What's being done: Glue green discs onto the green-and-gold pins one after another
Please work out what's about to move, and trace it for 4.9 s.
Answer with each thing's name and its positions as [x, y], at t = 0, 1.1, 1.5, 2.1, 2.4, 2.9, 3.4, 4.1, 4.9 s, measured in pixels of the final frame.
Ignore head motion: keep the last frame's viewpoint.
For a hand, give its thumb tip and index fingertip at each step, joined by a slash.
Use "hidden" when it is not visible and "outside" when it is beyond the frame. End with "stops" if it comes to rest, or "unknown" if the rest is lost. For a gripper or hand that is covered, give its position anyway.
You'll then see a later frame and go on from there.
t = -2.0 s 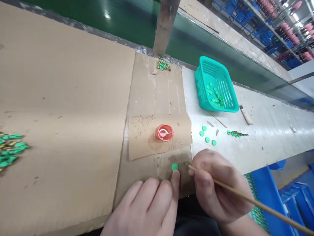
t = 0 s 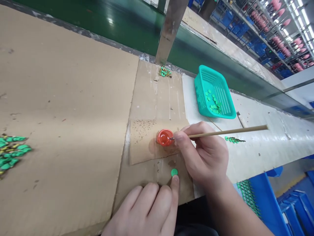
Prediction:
wooden glue applicator stick: [219, 133] [241, 156] [242, 204] [237, 206] [238, 204] [193, 174] [203, 181] [237, 165] [233, 166]
green disc: [174, 172] [174, 172] [174, 172] [174, 172] [174, 172] [174, 171] [180, 176] stops
green-and-gold pin: hidden hidden hidden hidden hidden hidden [159, 195] [185, 185] [184, 174]
left hand: [166, 193]/[176, 178] [167, 195]/[176, 179] [169, 199]/[171, 198] [169, 197]/[171, 197] [165, 197]/[177, 180] [170, 201]/[181, 181] [160, 205]/[147, 194] [192, 188]/[178, 183] [181, 177]/[185, 176]
right hand: [176, 132]/[180, 145] [189, 147]/[192, 156] [197, 178]/[194, 188] [191, 181]/[190, 188] [204, 186]/[198, 177] [187, 176]/[183, 184] [198, 186]/[195, 189] [228, 173]/[228, 171] [227, 172]/[224, 175]

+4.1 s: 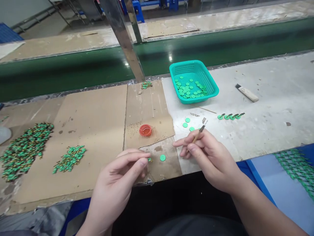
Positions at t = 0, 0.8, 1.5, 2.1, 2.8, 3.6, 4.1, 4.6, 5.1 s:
wooden glue applicator stick: [195, 139] [196, 141] [185, 147] [173, 144] [189, 136] [170, 146] [184, 139] [178, 144] [162, 144]
green disc: [163, 157] [163, 157] [165, 156] [165, 157] [166, 157] [165, 158] [165, 158] [165, 158] [164, 166]
green-and-gold pin: [149, 159] [162, 155] [164, 157] [164, 157] [165, 157] [165, 158] [164, 158] [164, 158] [162, 164]
left hand: [148, 159]/[149, 160] [158, 157]/[162, 156] [159, 161]/[166, 157] [160, 160]/[167, 158] [161, 160]/[167, 157] [160, 160]/[168, 159] [160, 161]/[168, 157] [159, 162]/[168, 157] [157, 162]/[167, 159]
right hand: [188, 147]/[183, 144] [188, 147]/[184, 149] [179, 157]/[173, 159] [171, 157]/[165, 162] [175, 151]/[174, 157] [169, 157]/[166, 166] [173, 153]/[172, 159] [170, 155]/[167, 161] [166, 156]/[163, 163]

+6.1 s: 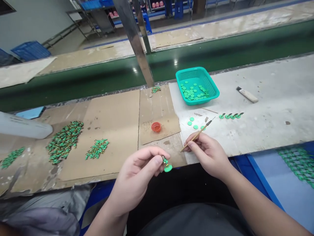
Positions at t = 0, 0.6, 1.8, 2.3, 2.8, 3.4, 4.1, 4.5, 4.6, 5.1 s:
wooden glue applicator stick: [197, 135] [196, 136] [197, 136] [199, 136] [184, 138] [182, 138] [204, 131] [216, 136] [215, 136] [216, 140]
green disc: [168, 168] [165, 188] [169, 183] [169, 151] [169, 151] [168, 151] [169, 151] [168, 153] [168, 157] [188, 168]
green-and-gold pin: [165, 161] [161, 177] [166, 181] [168, 151] [167, 151] [167, 151] [167, 152] [166, 151] [166, 153] [184, 163]
left hand: [166, 155]/[169, 158] [162, 164]/[168, 168] [159, 169]/[171, 172] [162, 157]/[169, 151] [163, 157]/[170, 150] [162, 156]/[170, 149] [163, 154]/[168, 152] [162, 150]/[164, 151] [163, 151]/[164, 153] [181, 155]/[175, 161]
right hand: [187, 141]/[186, 146] [186, 143]/[186, 148] [186, 143]/[187, 148] [186, 145]/[185, 148] [173, 149]/[169, 152] [171, 150]/[167, 152] [185, 141]/[182, 142] [199, 143]/[200, 145] [198, 143]/[199, 146] [206, 147]/[204, 150]

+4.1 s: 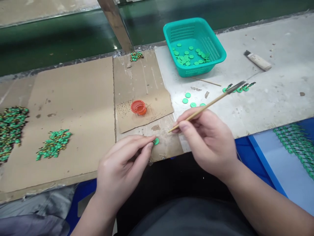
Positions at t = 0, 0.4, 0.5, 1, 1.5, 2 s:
wooden glue applicator stick: [209, 106] [224, 113] [224, 114] [225, 119] [273, 142] [261, 108]
green disc: [156, 141] [155, 144] [154, 150] [189, 176] [232, 82] [264, 71]
green-and-gold pin: [154, 142] [150, 142] [150, 145] [182, 167] [232, 76] [266, 64]
left hand: [149, 144]/[156, 141] [146, 140]/[151, 140] [147, 141]/[150, 143] [175, 148]/[165, 157] [229, 79]/[219, 85] [278, 99]/[250, 104]
right hand: [179, 124]/[176, 126] [200, 125]/[200, 129] [199, 125]/[200, 130] [212, 130]/[206, 135] [266, 147]/[255, 153] [261, 128]/[256, 142]

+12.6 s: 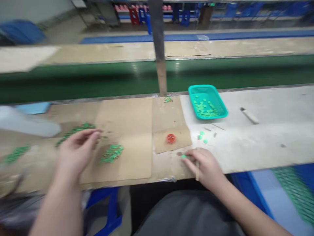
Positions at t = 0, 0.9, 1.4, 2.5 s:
wooden glue applicator stick: [197, 168] [195, 157] [211, 155] [187, 131]
right hand: [185, 157]/[185, 157] [184, 156]/[182, 155] [205, 146]/[196, 146] [170, 133]/[173, 141]

